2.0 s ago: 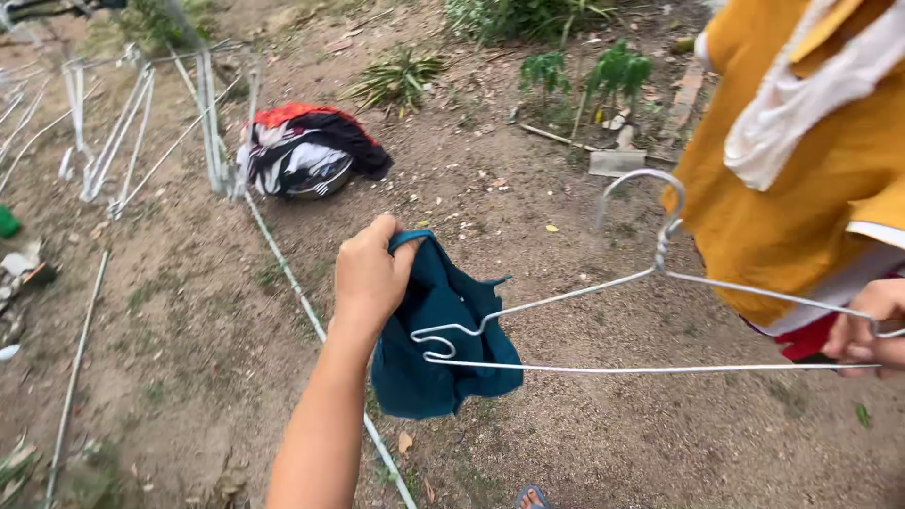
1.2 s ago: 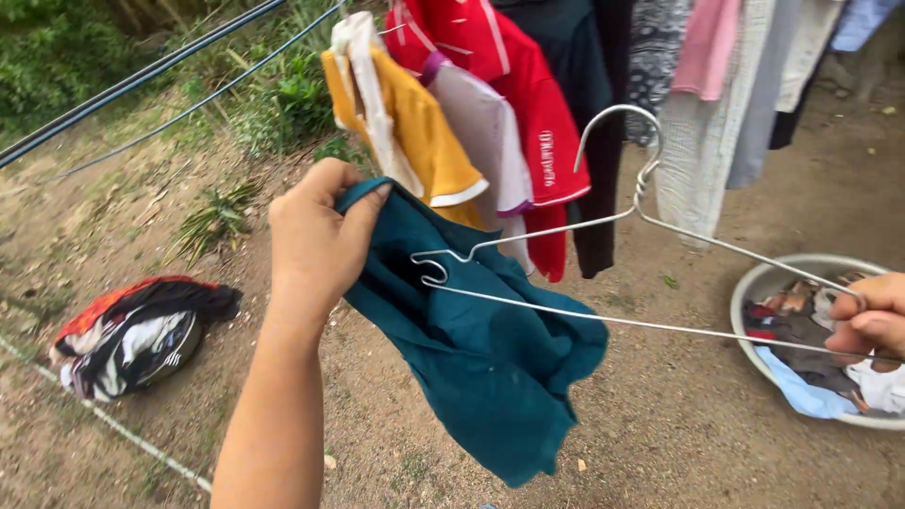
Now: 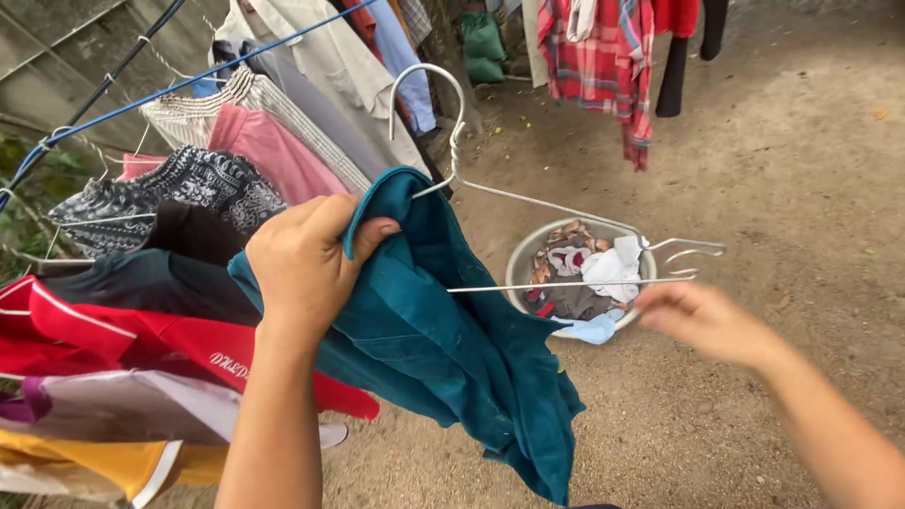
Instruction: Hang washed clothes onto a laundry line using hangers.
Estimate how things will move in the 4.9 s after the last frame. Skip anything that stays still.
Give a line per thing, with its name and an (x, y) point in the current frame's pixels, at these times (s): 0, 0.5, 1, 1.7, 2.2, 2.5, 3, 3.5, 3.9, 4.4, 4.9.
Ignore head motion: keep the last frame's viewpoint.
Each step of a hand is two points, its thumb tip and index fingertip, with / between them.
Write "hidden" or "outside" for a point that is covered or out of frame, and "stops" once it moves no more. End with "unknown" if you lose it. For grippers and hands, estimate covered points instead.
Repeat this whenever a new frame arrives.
teal collared shirt: (438, 332) (425, 335) (394, 342) (404, 332) (422, 336) (483, 340) (492, 329) (466, 331) (448, 346) (515, 337) (608, 292)
white wire hanger: (488, 226) (410, 241) (331, 255) (314, 283) (286, 277) (361, 264) (341, 284) (368, 233) (339, 270) (435, 250) (519, 185)
left hand: (395, 220)/(352, 232) (331, 242)/(310, 243) (290, 261)/(307, 259) (363, 230)/(378, 229) (289, 199)/(304, 208) (450, 372)/(460, 308) (447, 277)/(443, 250) (409, 237)/(405, 231) (433, 277)/(432, 255) (517, 260)/(518, 239) (494, 221)/(493, 207)
right hand: (649, 322)/(633, 306) (568, 267)/(580, 283) (535, 231)/(560, 248) (412, 160)/(410, 185) (425, 229)/(430, 235) (454, 178)/(456, 179) (413, 220)/(415, 221) (456, 191)/(453, 160) (451, 230)/(453, 224) (511, 226)/(506, 218) (665, 249)/(689, 253)

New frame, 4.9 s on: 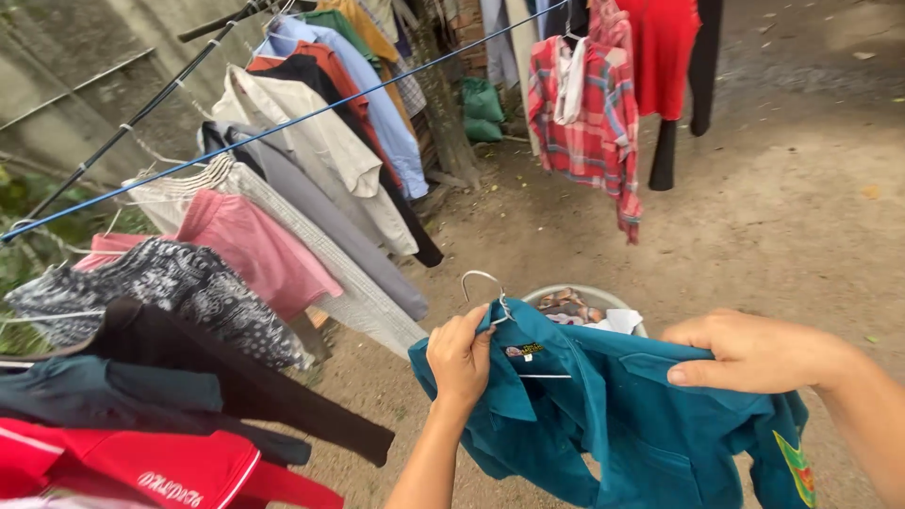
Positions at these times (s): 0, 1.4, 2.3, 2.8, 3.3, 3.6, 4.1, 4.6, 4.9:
teal collared shirt: (608, 417) (440, 231) (391, 236) (402, 252) (410, 248) (400, 243) stops
white wire hanger: (512, 336) (324, 117) (310, 133) (328, 145) (337, 157) stops
left hand: (487, 326)/(487, 309) (317, 139)/(305, 117) (320, 140)/(317, 136) (387, 190)/(375, 175) (408, 197)/(388, 185) (411, 224)/(385, 204) (411, 394)/(394, 394) (487, 385)/(477, 378) (511, 372)/(506, 370)
right hand: (668, 376)/(693, 378) (440, 208)/(430, 205) (398, 210)/(397, 208) (404, 233)/(406, 228) (515, 235)/(509, 233) (624, 239)/(620, 238) (688, 335)/(681, 335) (646, 370)/(645, 370) (655, 372)/(653, 376)

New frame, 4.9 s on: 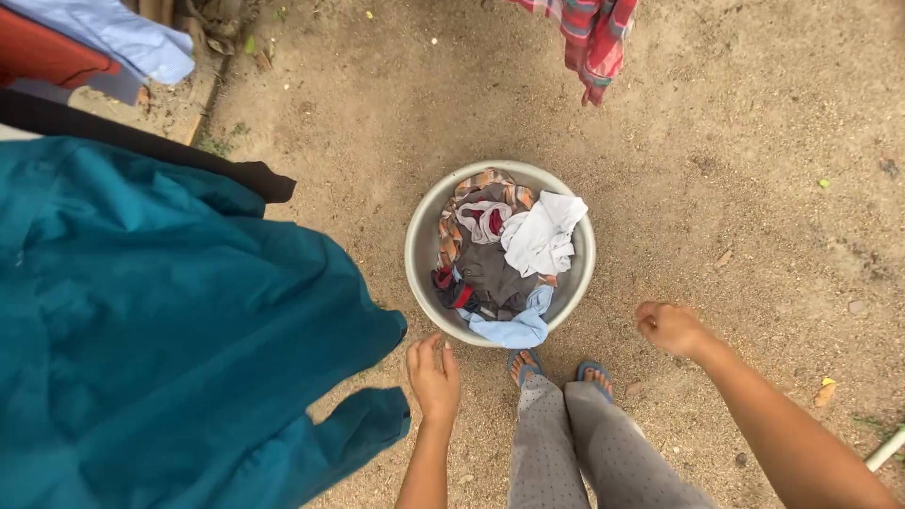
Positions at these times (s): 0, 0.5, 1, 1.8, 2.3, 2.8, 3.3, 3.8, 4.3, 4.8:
gray shorts: (492, 276) (492, 276) (488, 263) (506, 256) (590, 282) (755, 340) outside outside outside outside
left hand: (446, 345)/(439, 335) (498, 319)/(491, 321) (494, 293)/(490, 291) (455, 289)/(455, 287) (542, 301)/(509, 250) (442, 249)/(421, 219) outside outside outside outside
right hand: (638, 326)/(633, 322) (619, 290)/(620, 274) (622, 309)/(624, 294) (629, 295)/(630, 283) (596, 359)/(585, 303) outside (888, 136)/(866, 116) (832, 215)/(834, 166) outside outside

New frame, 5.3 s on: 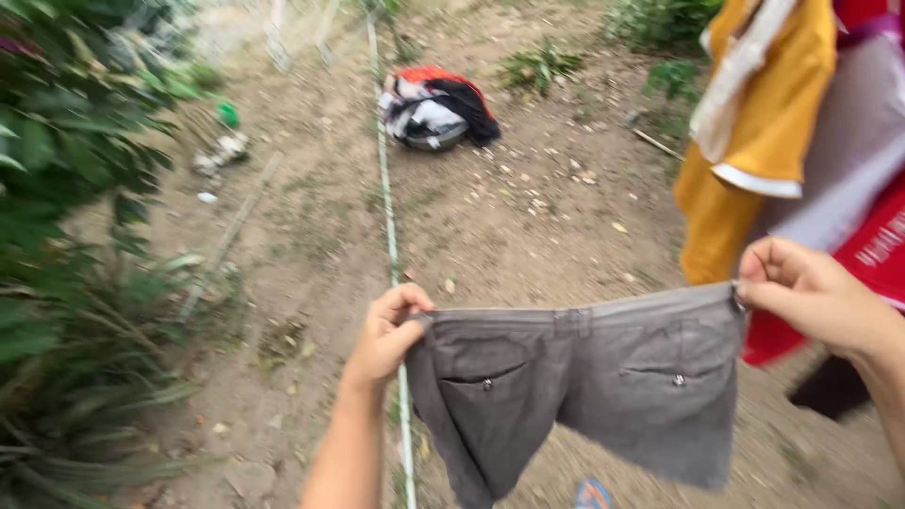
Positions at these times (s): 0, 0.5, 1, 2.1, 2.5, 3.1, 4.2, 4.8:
gray shorts: (573, 382) (524, 253) (382, 224) (401, 157) (386, 160) (416, 168) (567, 220) (635, 342)
white wire hanger: hidden hidden hidden outside (421, 68) (545, 148) (734, 308) outside
left hand: (423, 325)/(428, 311) (365, 177)/(371, 183) (323, 98)/(322, 102) (369, 2)/(370, 26) (393, 84)/(379, 109) (434, 90)/(442, 102) (628, 171)/(632, 179) (703, 227)/(710, 243)
right hand: (740, 290)/(747, 280) (656, 239)/(661, 241) (608, 192)/(608, 187) (554, 168)/(558, 166) (561, 176)/(567, 177) (590, 163)/(589, 169) (771, 341)/(867, 355) (755, 424)/(752, 425)

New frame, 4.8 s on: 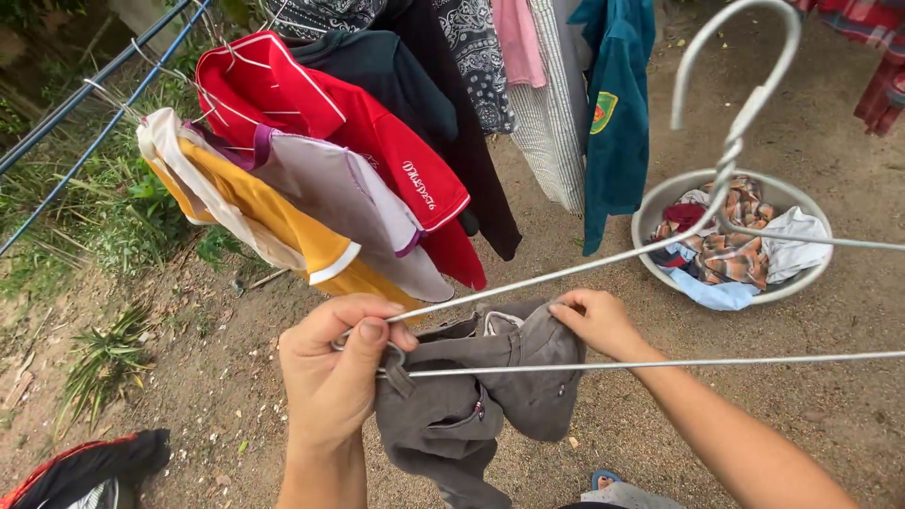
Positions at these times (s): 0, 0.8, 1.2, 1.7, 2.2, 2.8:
gray shorts: (474, 396) (489, 380) (512, 405) (504, 418) (500, 381) (444, 447)
white wire hanger: (714, 269) (444, 292) (431, 297) (397, 316) (417, 290) (374, 372)
left hand: (378, 320)/(398, 315) (295, 344)/(308, 359) (296, 348)/(303, 355) (273, 353)/(283, 365) (239, 376)/(254, 369) (190, 430)/(206, 424)
right hand: (552, 308)/(552, 308) (672, 275)/(655, 289) (672, 301)/(634, 291) (641, 343)/(664, 344) (688, 262)/(696, 265) (584, 313)/(593, 257)

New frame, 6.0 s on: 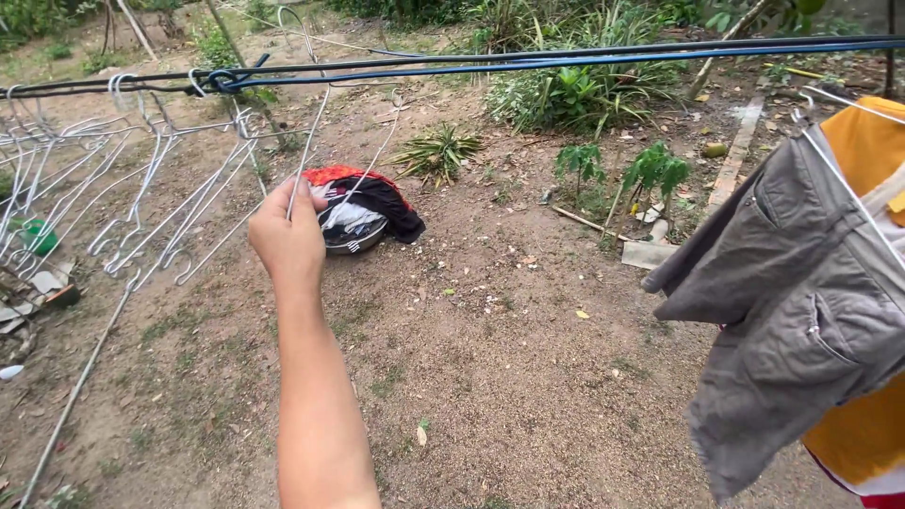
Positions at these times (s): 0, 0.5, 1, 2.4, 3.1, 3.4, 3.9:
white wire hanger: (339, 141) (501, 279) outside hidden outside outside outside
left hand: (302, 184)/(312, 185) (401, 307)/(404, 299) (544, 341)/(553, 347) outside outside outside outside

